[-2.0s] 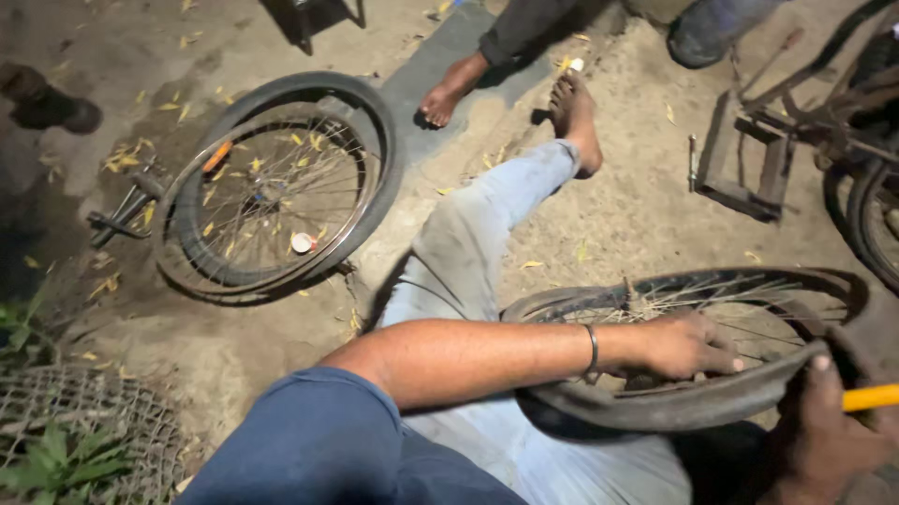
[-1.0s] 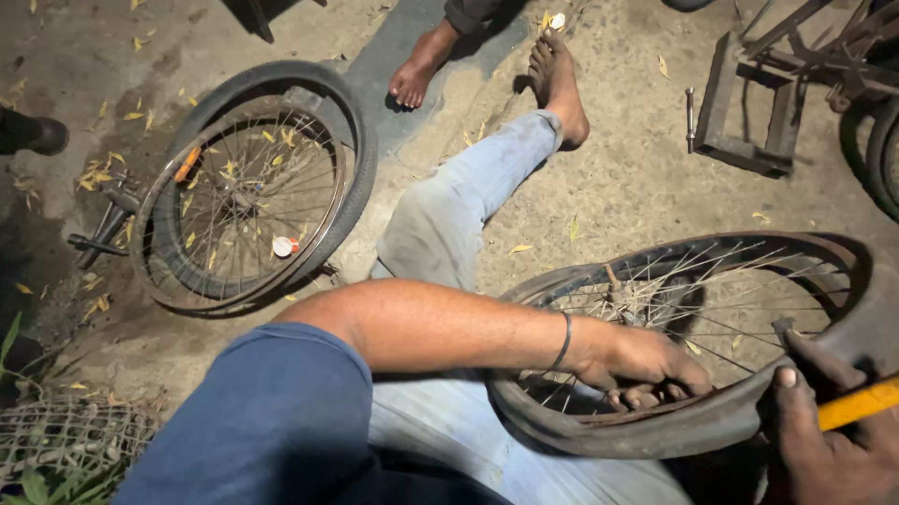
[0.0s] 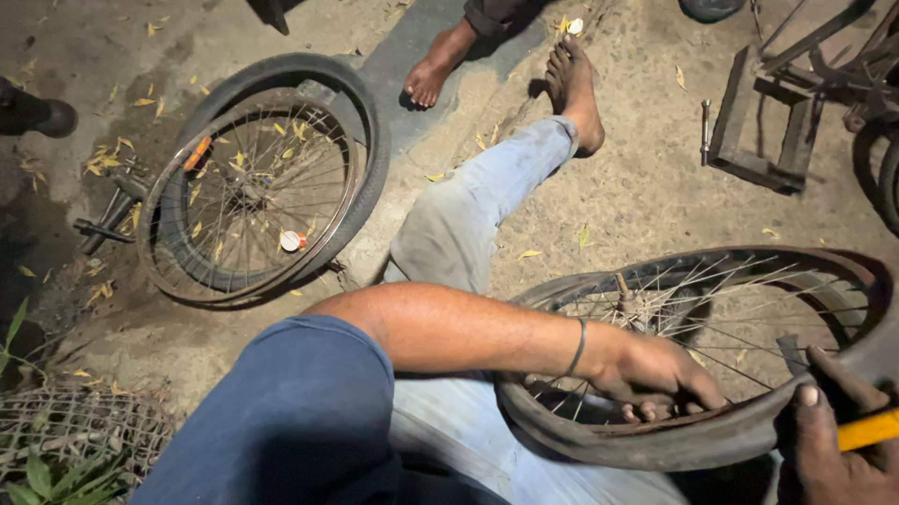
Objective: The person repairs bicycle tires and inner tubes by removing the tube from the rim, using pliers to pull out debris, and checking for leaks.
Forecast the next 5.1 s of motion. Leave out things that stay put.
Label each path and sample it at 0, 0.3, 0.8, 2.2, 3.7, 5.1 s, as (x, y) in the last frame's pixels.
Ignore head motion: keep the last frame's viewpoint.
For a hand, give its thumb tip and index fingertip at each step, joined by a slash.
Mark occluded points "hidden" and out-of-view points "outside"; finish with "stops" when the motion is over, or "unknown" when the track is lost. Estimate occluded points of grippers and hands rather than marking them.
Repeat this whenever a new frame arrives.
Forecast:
gray rubber inner tube: (723, 433) (724, 429) (727, 428) (732, 425) (709, 425) (710, 386)
yellow-handled pliers: (868, 429) (867, 422) (866, 422) (871, 419) hidden (850, 375)
left hand: (718, 408)/(706, 418) (712, 395)/(698, 403) (717, 403)/(715, 416) (729, 393)/(713, 400) (741, 385)/(732, 400) (682, 312)/(680, 312)
right hand: (804, 396)/(816, 369) (803, 394)/(814, 373) (802, 388)/(814, 368) (810, 386)/(822, 371) (796, 354)/(804, 334) (792, 348)/(803, 336)

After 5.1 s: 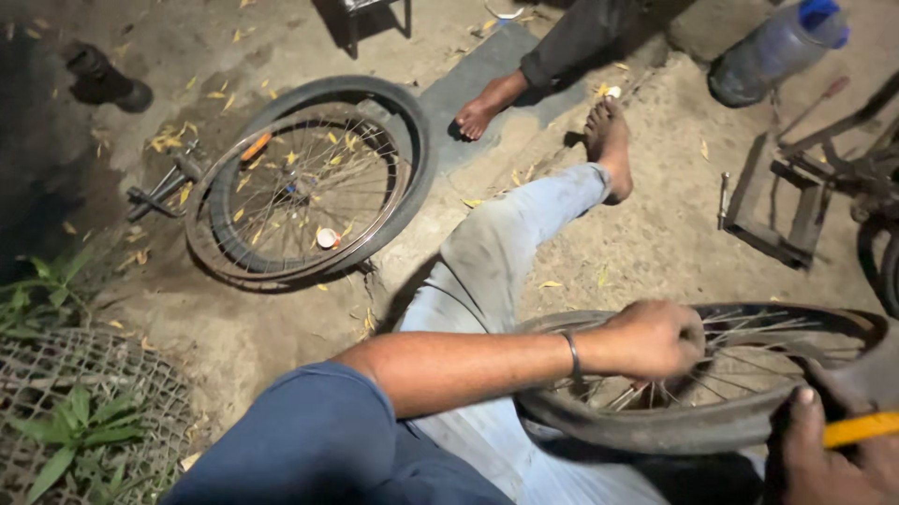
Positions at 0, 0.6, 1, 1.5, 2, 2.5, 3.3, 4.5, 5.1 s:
rusty spoked bicycle wheel rim: (702, 368) (715, 343) (713, 371) (713, 353) (730, 354) (738, 353) (874, 336) (889, 376) (889, 376)
gray rubber inner tube: (723, 425) (829, 356) (802, 279) (603, 281) (571, 258) (583, 258) (599, 269) (603, 274) (622, 272)
yellow-handled pliers: (863, 428) (866, 417) (864, 424) (826, 380) outside outside outside (643, 306) (659, 311)
left hand: (701, 349)/(699, 351) (749, 416)/(747, 364) (745, 299)/(733, 254) (578, 300)/(566, 299) (567, 171)/(595, 196) (586, 186)/(606, 207) (590, 244)/(610, 224) (603, 285)/(627, 252) (631, 253)/(636, 260)
right hand: (807, 396)/(818, 387) (796, 386)/(817, 357) (802, 382)/(830, 353) (730, 371)/(745, 365) (820, 402)/(854, 406) (830, 406)/(869, 393) outside (643, 351)/(655, 320) (660, 358)/(648, 327)

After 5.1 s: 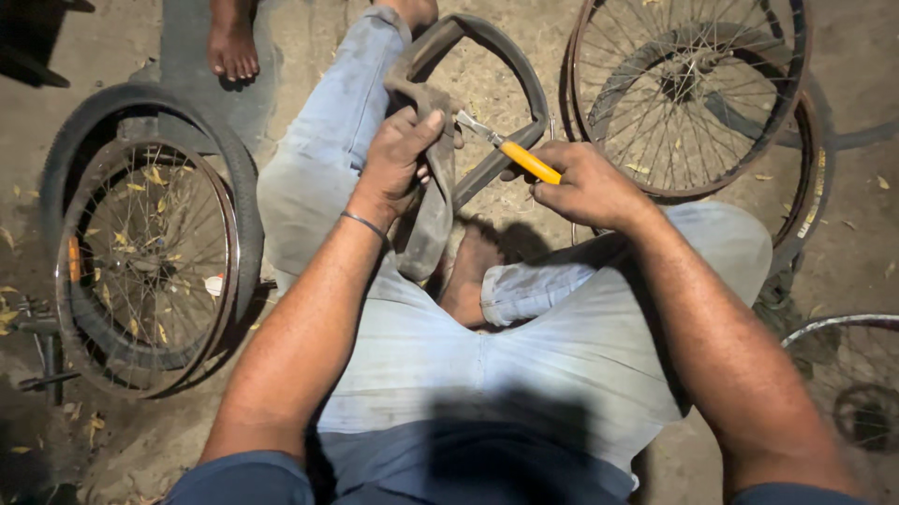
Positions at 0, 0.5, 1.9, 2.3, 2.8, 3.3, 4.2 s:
yellow-handled pliers: (511, 149) (515, 162) (503, 180) (506, 187) (507, 179) (497, 169) (501, 174)
left hand: (439, 117)/(456, 114) (448, 125)/(454, 125) (457, 129)/(455, 132) (462, 143)/(462, 142) (459, 136)/(460, 136) (456, 132)/(455, 140) (455, 140)/(452, 141)
right hand: (541, 194)/(515, 171) (542, 204)/(527, 174) (517, 228)/(505, 214) (516, 222)/(515, 204) (517, 224)/(514, 215) (521, 209)/(512, 174) (511, 208)/(508, 208)

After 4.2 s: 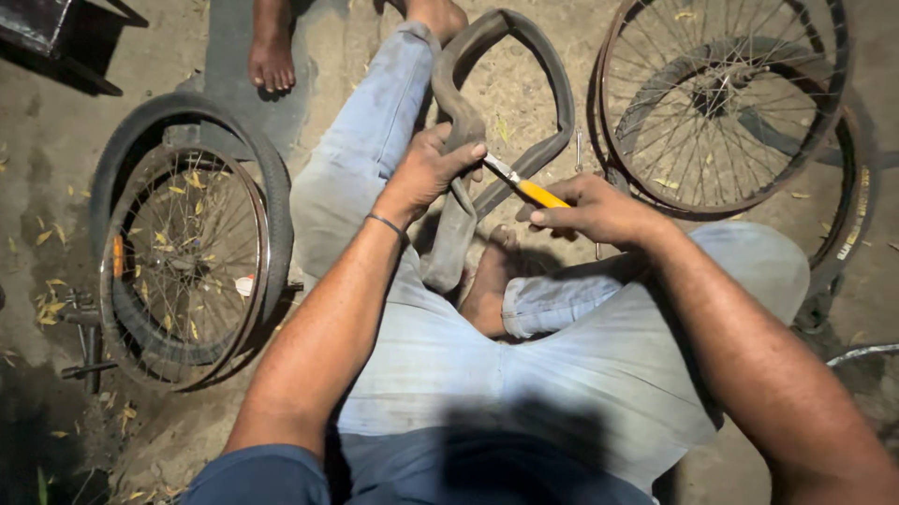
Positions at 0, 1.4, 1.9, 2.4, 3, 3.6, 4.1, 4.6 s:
yellow-handled pliers: (524, 185) (526, 181) (517, 163) (534, 188) (535, 193) (535, 174) (535, 184) (534, 192)
left hand: (479, 151)/(476, 152) (472, 136)/(470, 144) (474, 134)/(468, 152) (489, 152)/(483, 157) (494, 157)/(486, 160) (473, 135)/(475, 146) (491, 154)/(487, 157) (494, 159)/(490, 164)
right hand: (534, 219)/(531, 219) (545, 215)/(538, 193) (550, 200)/(548, 183) (540, 227)/(550, 235) (542, 231)/(542, 226) (551, 214)/(548, 189) (540, 223)/(546, 222) (547, 233)/(552, 238)

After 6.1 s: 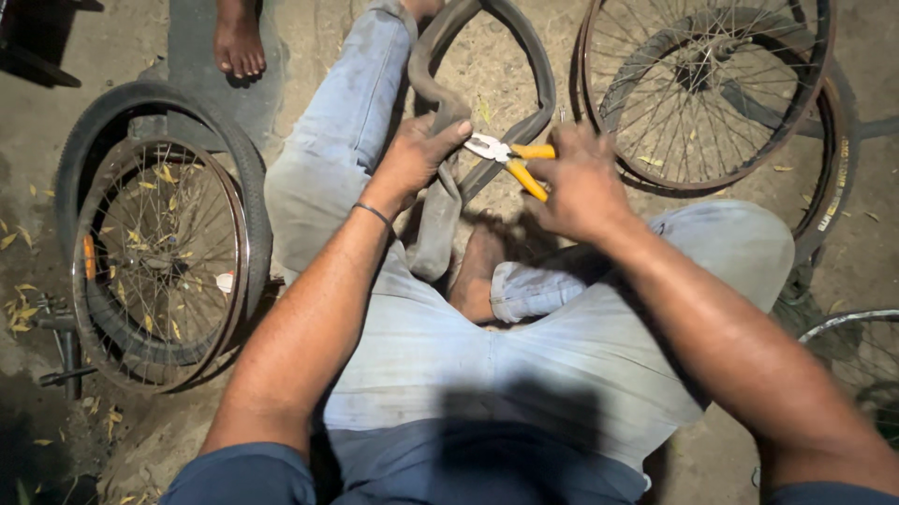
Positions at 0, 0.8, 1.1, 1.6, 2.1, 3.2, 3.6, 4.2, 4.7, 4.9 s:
gray rubber inner tube: (461, 119) (460, 120) (449, 118) (453, 137) (479, 147) (492, 155) (495, 156) (497, 160) (497, 156) (501, 150)
yellow-handled pliers: (511, 156) (510, 166) (503, 144) (576, 147) (535, 178) (568, 215) (568, 217) (578, 228) (579, 237) (580, 237)
left hand: (465, 127)/(468, 136) (467, 130)/(468, 133) (456, 125)/(462, 131) (451, 122)/(445, 130) (504, 167)/(496, 161) (517, 181)/(489, 183) (518, 186)/(495, 186) stops
right hand: (524, 197)/(529, 176) (514, 207)/(512, 183) (529, 188)/(528, 161) (541, 174)/(540, 156) (509, 180)/(501, 154) (517, 191)/(514, 184) (517, 194)/(520, 170) (526, 191)/(529, 174) (525, 189)/(526, 164) (529, 192)/(535, 168)

